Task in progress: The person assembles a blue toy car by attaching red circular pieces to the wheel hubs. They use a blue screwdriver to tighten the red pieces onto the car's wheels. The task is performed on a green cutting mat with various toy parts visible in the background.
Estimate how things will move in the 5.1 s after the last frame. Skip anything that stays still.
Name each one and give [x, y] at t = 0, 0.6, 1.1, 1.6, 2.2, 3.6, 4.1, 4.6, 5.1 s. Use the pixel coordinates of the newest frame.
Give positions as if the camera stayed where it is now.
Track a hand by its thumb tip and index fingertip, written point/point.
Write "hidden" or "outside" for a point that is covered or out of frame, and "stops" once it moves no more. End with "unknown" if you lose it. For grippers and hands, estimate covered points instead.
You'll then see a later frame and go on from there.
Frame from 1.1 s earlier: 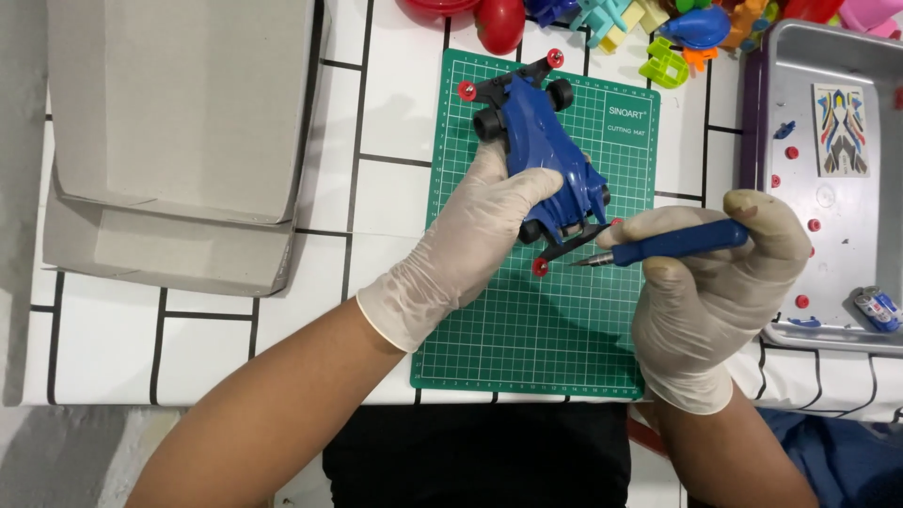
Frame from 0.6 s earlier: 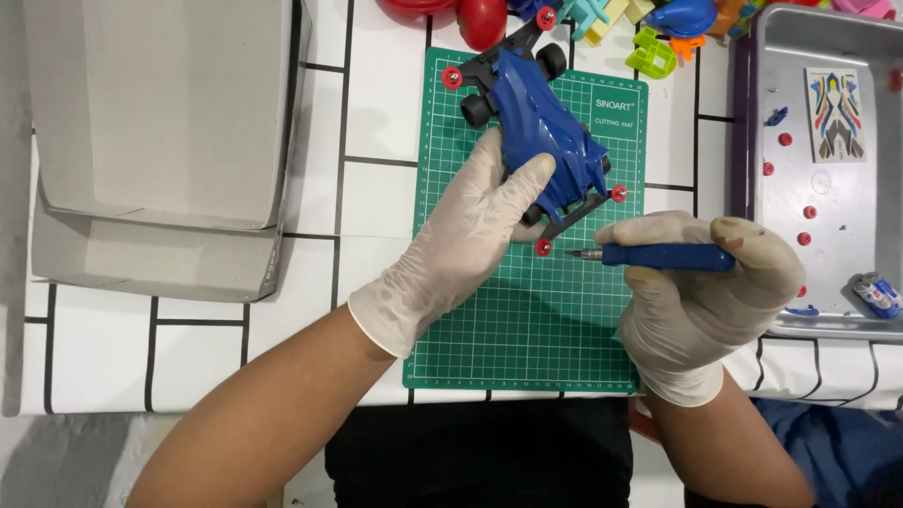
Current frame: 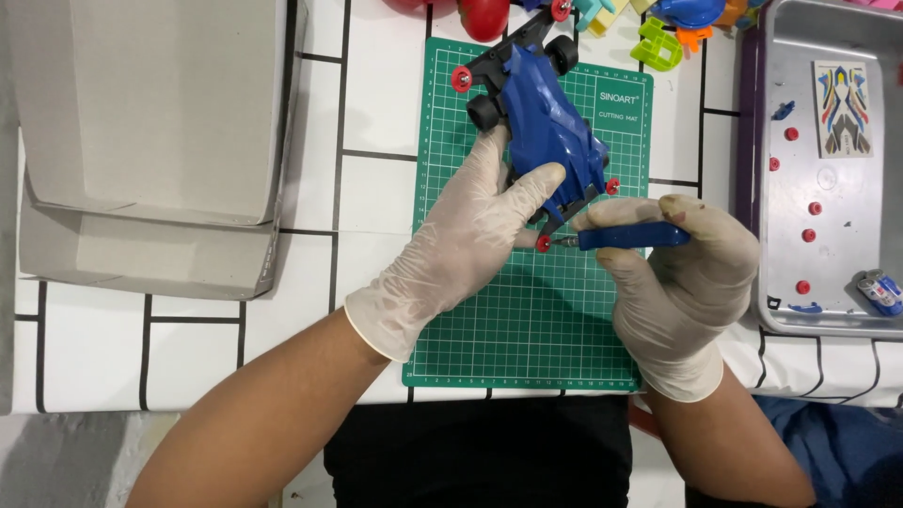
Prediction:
blue toy car: [545, 127] [545, 127] [544, 127] [529, 120] [528, 117] [534, 124] [558, 136] [566, 154] [569, 165]
blue screwdriver: [624, 236] [615, 233] [613, 225] [600, 222] [604, 229] [868, 211] [853, 235] [829, 235] [849, 253]
left hand: [560, 162]/[544, 104] [557, 163]/[547, 108] [556, 164]/[548, 103] [544, 155]/[540, 108] [543, 153]/[529, 103] [551, 158]/[536, 98] [567, 166]/[564, 109] [565, 172]/[575, 117] [576, 180]/[585, 137]
right hand: [605, 251]/[679, 215] [602, 250]/[666, 211] [600, 242]/[661, 195] [602, 235]/[635, 187] [584, 236]/[635, 197] [864, 211]/outside [835, 236]/[877, 206] [831, 242]/[849, 212] [858, 227]/[890, 208]

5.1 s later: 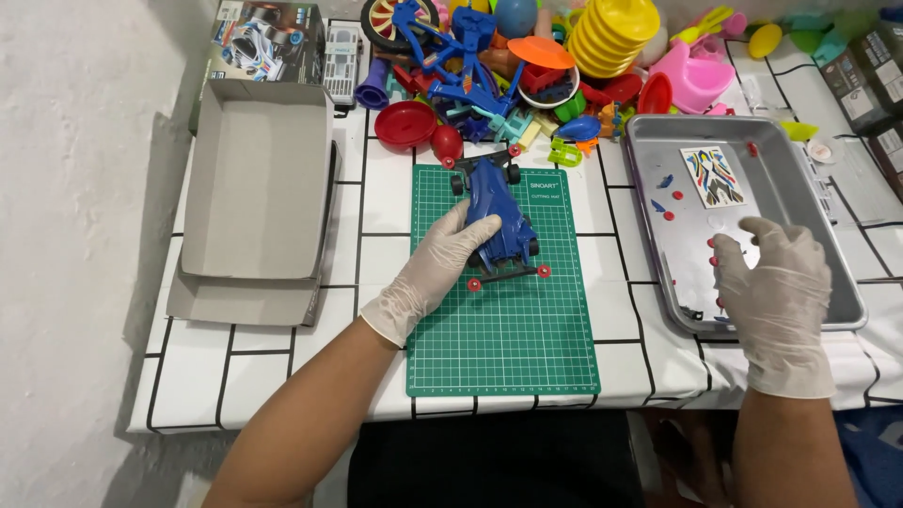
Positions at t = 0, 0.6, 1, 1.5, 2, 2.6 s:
blue toy car: [495, 213] [508, 209] [480, 179] [484, 189] [457, 174] [240, 170]
left hand: [496, 217]/[506, 198] [523, 233]/[516, 195] [483, 200]/[472, 173] [482, 200]/[475, 179] [451, 189]/[437, 165] [228, 183]/[212, 153]
right hand: [724, 240]/[743, 225] [528, 256]/[542, 204] [485, 219]/[497, 181] [483, 224]/[490, 192] [472, 220]/[477, 181] [275, 216]/[256, 152]

